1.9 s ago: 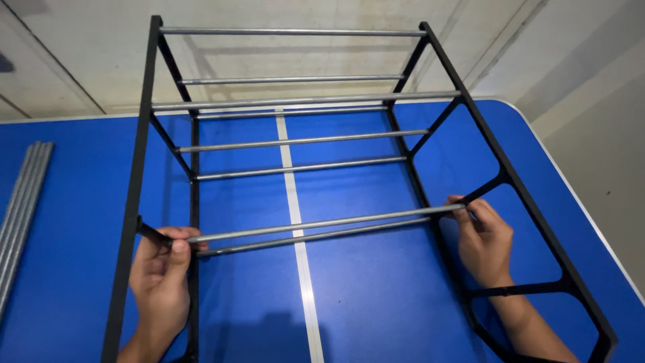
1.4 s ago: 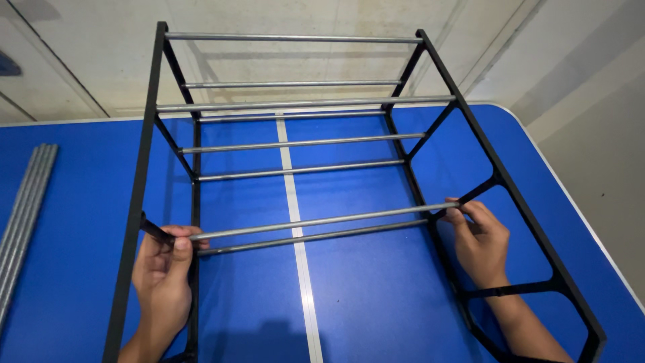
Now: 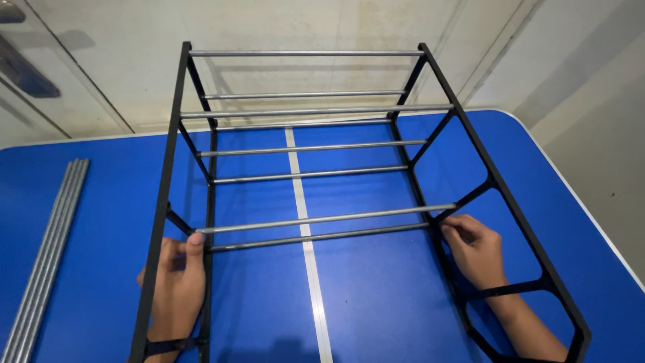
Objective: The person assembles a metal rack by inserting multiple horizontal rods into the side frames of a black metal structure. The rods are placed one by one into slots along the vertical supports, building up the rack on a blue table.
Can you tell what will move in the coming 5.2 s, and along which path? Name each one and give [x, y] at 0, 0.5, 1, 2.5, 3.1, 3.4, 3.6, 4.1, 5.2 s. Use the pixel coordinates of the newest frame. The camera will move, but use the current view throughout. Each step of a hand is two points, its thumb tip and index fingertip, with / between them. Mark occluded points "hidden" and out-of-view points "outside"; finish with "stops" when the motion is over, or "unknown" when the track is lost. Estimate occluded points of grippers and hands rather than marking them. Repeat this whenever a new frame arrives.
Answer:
silver metal rod: [58, 252] [58, 252] [58, 252] [40, 295] [10, 307] [66, 324] [199, 267] [302, 169] [327, 181]
left hand: [200, 234]/[191, 253] [199, 230]/[193, 252] [195, 239]/[191, 231] [32, 353]/[27, 348] outside outside outside [53, 197]/[49, 179] [147, 192]/[147, 191]
right hand: [446, 225]/[444, 221] [443, 230]/[442, 217] [461, 231]/[466, 200] outside outside outside [140, 314]/[91, 303] [269, 184]/[263, 175] [280, 193]/[269, 182]

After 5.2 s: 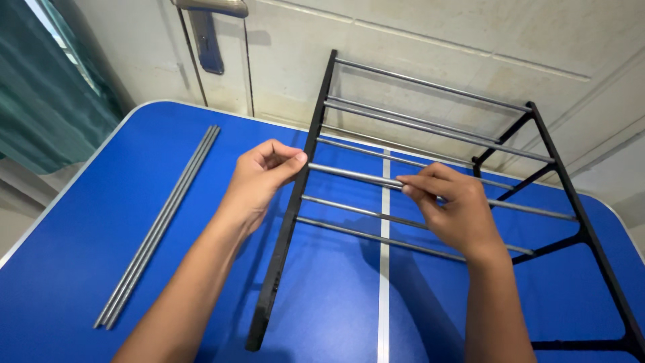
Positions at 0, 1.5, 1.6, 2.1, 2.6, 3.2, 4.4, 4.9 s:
black-framed metal rack: [425, 199] [411, 199] stops
silver metal rod: [441, 193] [433, 197] [433, 193] [434, 190] [434, 194] [436, 191] [427, 189] [434, 194]
left hand: [302, 157]/[299, 157] [309, 163]/[309, 152] [309, 163]/[308, 151] [307, 159]/[309, 149] [307, 160]/[309, 150] [308, 161]/[307, 149] [291, 148]/[289, 149] [287, 158]/[287, 163]
right hand: [404, 188]/[399, 177] [581, 228]/[576, 217] [578, 225]/[574, 216] [576, 229]/[569, 222] [580, 230]/[570, 225] [582, 228]/[570, 221] [588, 231]/[580, 230] [573, 234]/[561, 237]

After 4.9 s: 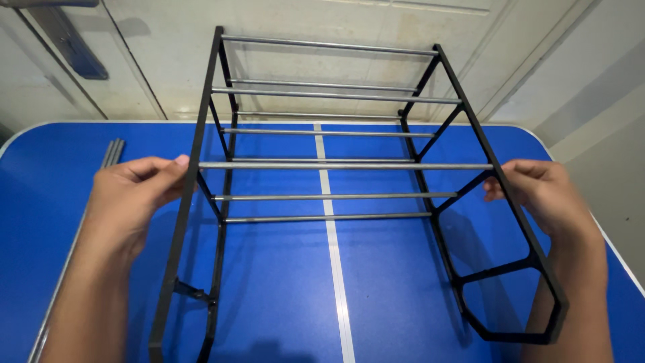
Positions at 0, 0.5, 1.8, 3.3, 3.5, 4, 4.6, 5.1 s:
black-framed metal rack: [341, 173] [341, 173] [341, 171] [323, 203] stops
silver metal rod: [116, 161] [116, 161] [116, 161] [89, 238] [84, 242] [91, 260] [196, 287] [328, 242]
left hand: [182, 163]/[186, 169] [207, 196]/[208, 198] [193, 181]/[196, 178] [100, 274]/[80, 267] [95, 277]/[76, 267] [87, 272]/[77, 272] [121, 351]/[130, 316] [94, 295]/[75, 271]
right hand: [501, 170]/[491, 176] [458, 198]/[451, 198] [484, 184]/[477, 185] [259, 298]/[261, 258] [209, 316]/[211, 281] [234, 292]/[240, 262] [209, 310]/[172, 286] [348, 251]/[340, 244]

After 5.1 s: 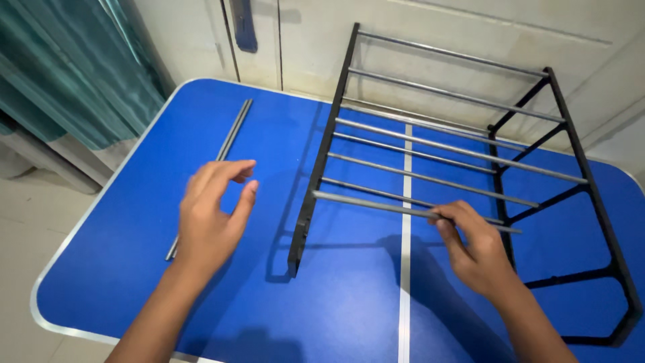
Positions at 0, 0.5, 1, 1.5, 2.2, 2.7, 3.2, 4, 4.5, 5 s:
black-framed metal rack: [443, 161] [440, 161] [444, 157] [443, 155] [446, 158] [436, 157] [422, 165] stops
silver metal rod: [416, 213] [421, 247] [419, 245] [419, 243] [417, 246] [407, 248] [410, 256] [403, 257] stops
left hand: [257, 191]/[255, 169] [302, 235]/[305, 219] [309, 237]/[309, 225] [310, 235]/[310, 226] [315, 232]/[312, 225] [319, 237]/[322, 218] [320, 240]/[319, 234] [316, 237]/[313, 234] stops
right hand: [437, 221]/[431, 212] [422, 253]/[409, 240] [420, 253]/[406, 241] [417, 250]/[406, 239] [412, 250]/[409, 240] [619, 277]/[620, 270] [526, 292]/[527, 281] [527, 284]/[525, 281] stops

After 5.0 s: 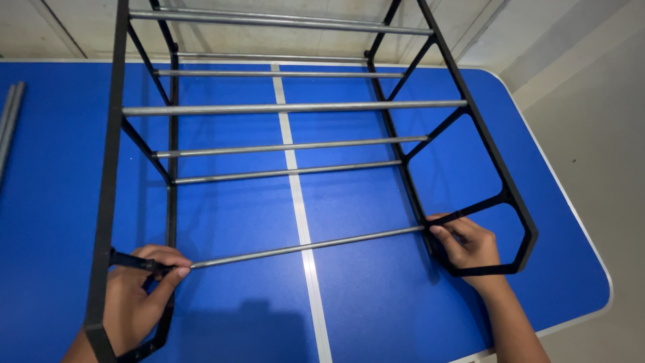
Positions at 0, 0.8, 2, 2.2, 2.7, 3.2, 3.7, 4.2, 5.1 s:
black-framed metal rack: [295, 129] [296, 130] [302, 197] [302, 197] [302, 197] [302, 197] [302, 197] [302, 197] [313, 131]
silver metal rod: [307, 247] [310, 247] [299, 267] stops
silver metal rod: [11, 136] [11, 136] [11, 136] [11, 136] outside outside outside outside [326, 243]
left hand: [188, 268]/[188, 264] [190, 269]/[188, 262] outside outside outside outside outside outside [149, 284]/[142, 260]
right hand: [434, 226]/[431, 223] [433, 231]/[429, 222] [504, 358]/[491, 347] outside outside outside outside outside [286, 259]/[281, 250]

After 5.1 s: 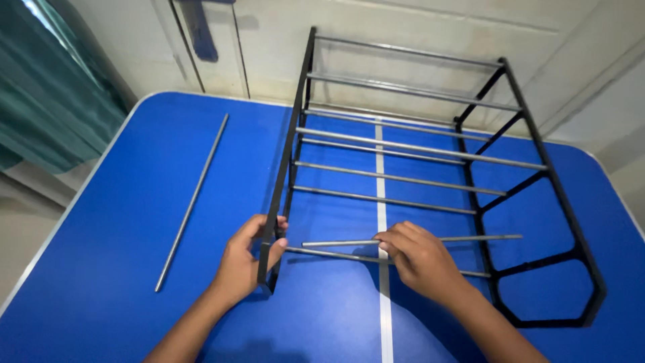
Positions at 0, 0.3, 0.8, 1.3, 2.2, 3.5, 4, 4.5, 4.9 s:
black-framed metal rack: [409, 163] [417, 164] [419, 164] [422, 166] [390, 169] stops
silver metal rod: [413, 240] [405, 231] [408, 239] [407, 244] [396, 249] [398, 255] [398, 252] stops
left hand: [282, 241]/[281, 224] [293, 242]/[291, 232] [291, 245]/[290, 233] [292, 248]/[294, 237] [284, 245]/[283, 239] [285, 243]/[284, 241] [282, 242]/[280, 236] [290, 240]/[287, 227] [281, 238]/[263, 239]
right hand: [381, 245]/[378, 238] [374, 237]/[371, 231] [372, 244]/[367, 233] [367, 246]/[363, 239] [625, 273]/[619, 269] [529, 272]/[527, 266] [523, 274]/[527, 269] [518, 275]/[522, 273] [536, 270]/[534, 269]

